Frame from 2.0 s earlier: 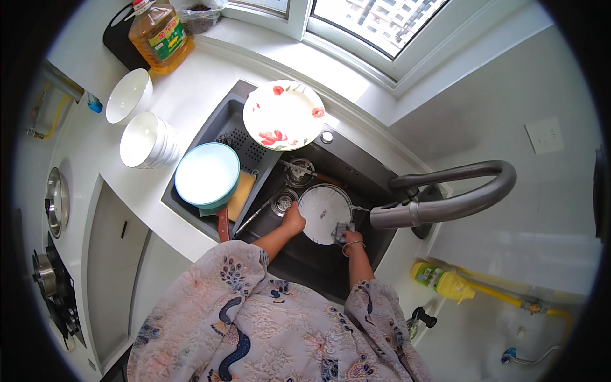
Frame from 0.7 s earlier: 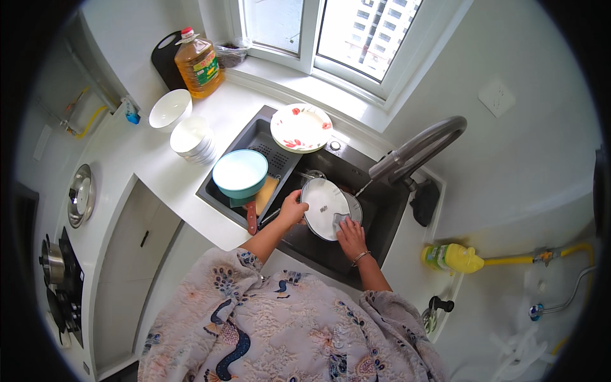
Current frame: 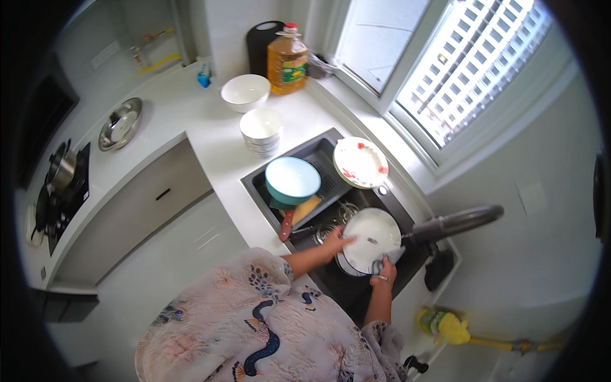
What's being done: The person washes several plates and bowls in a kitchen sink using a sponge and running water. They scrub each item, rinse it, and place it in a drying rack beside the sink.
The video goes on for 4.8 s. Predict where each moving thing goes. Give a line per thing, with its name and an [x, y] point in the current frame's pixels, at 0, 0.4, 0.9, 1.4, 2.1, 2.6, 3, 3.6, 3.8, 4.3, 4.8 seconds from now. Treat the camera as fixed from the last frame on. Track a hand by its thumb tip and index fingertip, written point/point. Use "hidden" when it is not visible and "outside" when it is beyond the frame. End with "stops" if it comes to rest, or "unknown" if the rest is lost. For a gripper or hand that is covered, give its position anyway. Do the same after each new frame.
white plate with dark rim and blue flowers: [370, 240] [376, 245] [378, 240] [377, 242] [387, 235] [384, 234] [379, 231] [364, 251] [363, 249] [369, 245] [370, 242]
gray dishcloth sponge: [387, 260] [377, 263] [369, 258] [378, 265] [387, 259] [372, 257] [369, 254] [390, 244] [382, 258] [391, 257] [383, 262]
left hand: [354, 238]/[347, 229] [356, 250]/[364, 242] [360, 248]/[363, 234] [363, 252]/[359, 236] [371, 236]/[368, 219] [364, 249]/[366, 230] [362, 247]/[364, 226] [344, 246]/[356, 238] [342, 252]/[350, 244] stops
right hand: [386, 256]/[385, 254] [385, 254]/[378, 249] [378, 254]/[374, 250] [383, 260]/[378, 256] [390, 253]/[388, 251] [377, 253]/[375, 250] [375, 250]/[372, 247] [386, 245]/[389, 241] [382, 254]/[382, 251] [386, 258]/[397, 252] [382, 257]/[383, 254]

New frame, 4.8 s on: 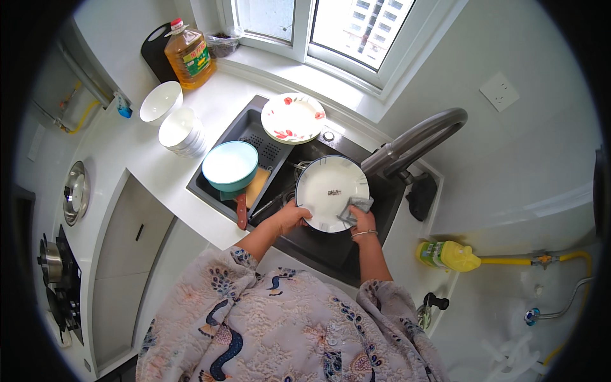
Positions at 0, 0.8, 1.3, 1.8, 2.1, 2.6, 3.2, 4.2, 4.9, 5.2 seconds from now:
gray dishcloth sponge: [355, 209] [345, 207] [355, 187] [363, 212] [370, 205] [342, 190] [353, 195] [370, 196] [349, 204] [344, 210]
left hand: [310, 214]/[314, 203] [311, 201]/[308, 186] [309, 202]/[318, 190] [323, 211]/[326, 206] [313, 195]/[317, 196] [305, 184]/[314, 186] [308, 191]/[316, 193] [306, 176]/[315, 188] stops
right hand: [352, 205]/[352, 201] [341, 202]/[344, 195] [348, 193]/[350, 184] [358, 209]/[360, 206] [364, 204]/[376, 197] [350, 206]/[352, 187] [354, 207]/[363, 192] [381, 201]/[383, 194] [356, 213]/[356, 205] [343, 226]/[342, 217]

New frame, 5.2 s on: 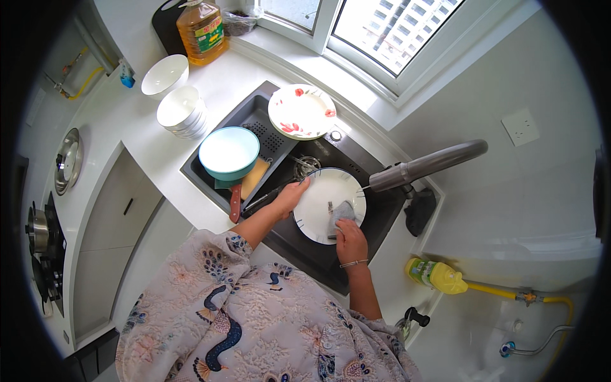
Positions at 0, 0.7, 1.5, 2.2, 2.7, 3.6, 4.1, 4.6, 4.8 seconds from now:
white plate with dark rim and blue flowers: [329, 205] [327, 204] [335, 203] [335, 191] [326, 205] [340, 197] [346, 198] [337, 202] [338, 202]
gray dishcloth sponge: [342, 216] [344, 210] [367, 207] [351, 212] [343, 181] [370, 208] [377, 208] [367, 204] [372, 202]
left hand: [308, 179]/[314, 189] [303, 179]/[310, 191] [309, 186]/[319, 194] [317, 210]/[317, 189] [306, 200]/[319, 185] [335, 225]/[337, 201] [324, 242]/[334, 220] [313, 222]/[321, 218] [322, 220]/[325, 212]
right hand: [338, 232]/[339, 224] [340, 229]/[338, 217] [362, 214]/[364, 204] [343, 211]/[348, 208] [347, 190]/[349, 179] [363, 212]/[371, 204] [368, 212]/[377, 205] [365, 204]/[362, 196] [372, 190]/[359, 194]

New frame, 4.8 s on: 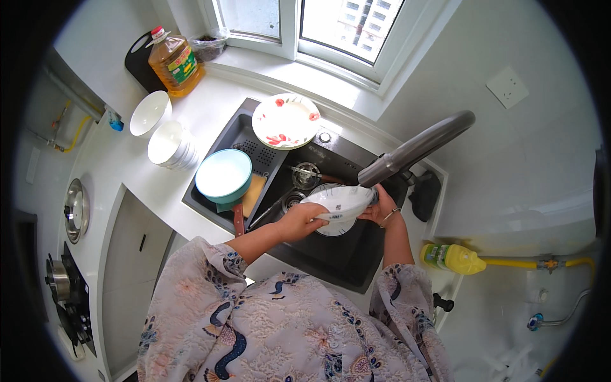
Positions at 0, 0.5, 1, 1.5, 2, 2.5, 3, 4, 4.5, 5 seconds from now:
white plate with dark rim and blue flowers: [338, 203] [337, 198] [333, 195] [339, 209] [332, 194] [333, 208] [329, 199] [326, 191] [321, 194] [341, 209]
gray dishcloth sponge: [373, 196] [368, 193] [362, 190] [363, 206] [364, 219] [353, 199] [341, 176] [351, 184] [361, 197] [381, 203]
left hand: [324, 225]/[326, 216] [317, 192]/[324, 189] [312, 190]/[319, 188] [328, 206]/[333, 203] [301, 191]/[311, 187] [300, 190]/[312, 188] [314, 195]/[318, 192] [298, 186]/[307, 182] [288, 190]/[297, 183] [301, 197]/[312, 191]
right hand: [371, 184]/[359, 190] [361, 186]/[371, 173] [362, 196]/[371, 180] [362, 182]/[360, 175] [370, 198]/[362, 193] [369, 198]/[362, 192] [342, 183]/[344, 171] [344, 198]/[354, 178] [355, 198]/[357, 189] [373, 209]/[368, 194]

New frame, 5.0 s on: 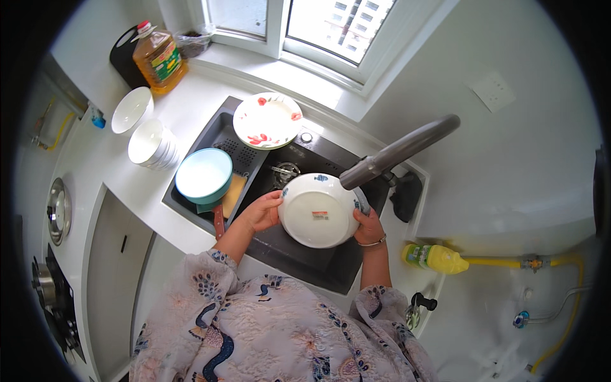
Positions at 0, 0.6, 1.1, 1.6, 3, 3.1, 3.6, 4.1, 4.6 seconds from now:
white plate with dark rim and blue flowers: [322, 210] [312, 200] [312, 197] [307, 194] [307, 192] [306, 192] [316, 195] [314, 211] [305, 196]
gray dishcloth sponge: [362, 204] [338, 188] [303, 178] [352, 199] hidden hidden [358, 205] [358, 201] [317, 205]
left hand: [282, 198]/[293, 193] [297, 198]/[301, 192] [293, 197]/[296, 191] [269, 197]/[282, 190] [278, 189]/[281, 187] [272, 188]/[278, 185] [277, 192]/[291, 188] [279, 197]/[290, 195] [275, 190]/[281, 189]
right hand: [354, 211]/[349, 195] [332, 194]/[339, 178] [304, 192]/[304, 179] [344, 206]/[341, 195] [336, 182]/[339, 172] [340, 186]/[347, 177] [345, 206]/[343, 194] [352, 205]/[346, 198] [305, 221]/[313, 198]

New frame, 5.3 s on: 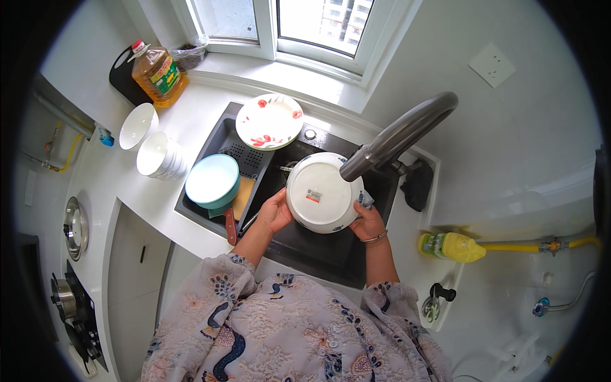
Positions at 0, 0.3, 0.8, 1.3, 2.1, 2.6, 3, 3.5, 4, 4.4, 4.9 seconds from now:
white plate with dark rim and blue flowers: [324, 193] [327, 196] [319, 203] [316, 194] [322, 199] [318, 193] [317, 201] [305, 196] [286, 166] [268, 122] [269, 120]
gray dishcloth sponge: [366, 200] [366, 200] [309, 222] [349, 204] [351, 205] [347, 213] [349, 206] [348, 204] [345, 211] [338, 217] [343, 222]
left hand: [285, 188]/[296, 185] [294, 194]/[306, 198] [300, 204]/[308, 210] [294, 209]/[300, 198] [295, 207]/[297, 199] [301, 218]/[299, 226] [289, 213]/[287, 213] [279, 212]/[279, 212] [270, 191]/[274, 196] [264, 144]/[269, 153] [262, 139]/[267, 149]
right hand: [356, 202]/[351, 190] [351, 206]/[350, 195] [311, 233]/[313, 223] [353, 201]/[350, 197] [342, 203]/[341, 198] [335, 209]/[336, 205] [340, 204]/[342, 199] [351, 201]/[352, 192] [350, 208]/[350, 199] [342, 214]/[341, 207] [345, 217]/[346, 213]

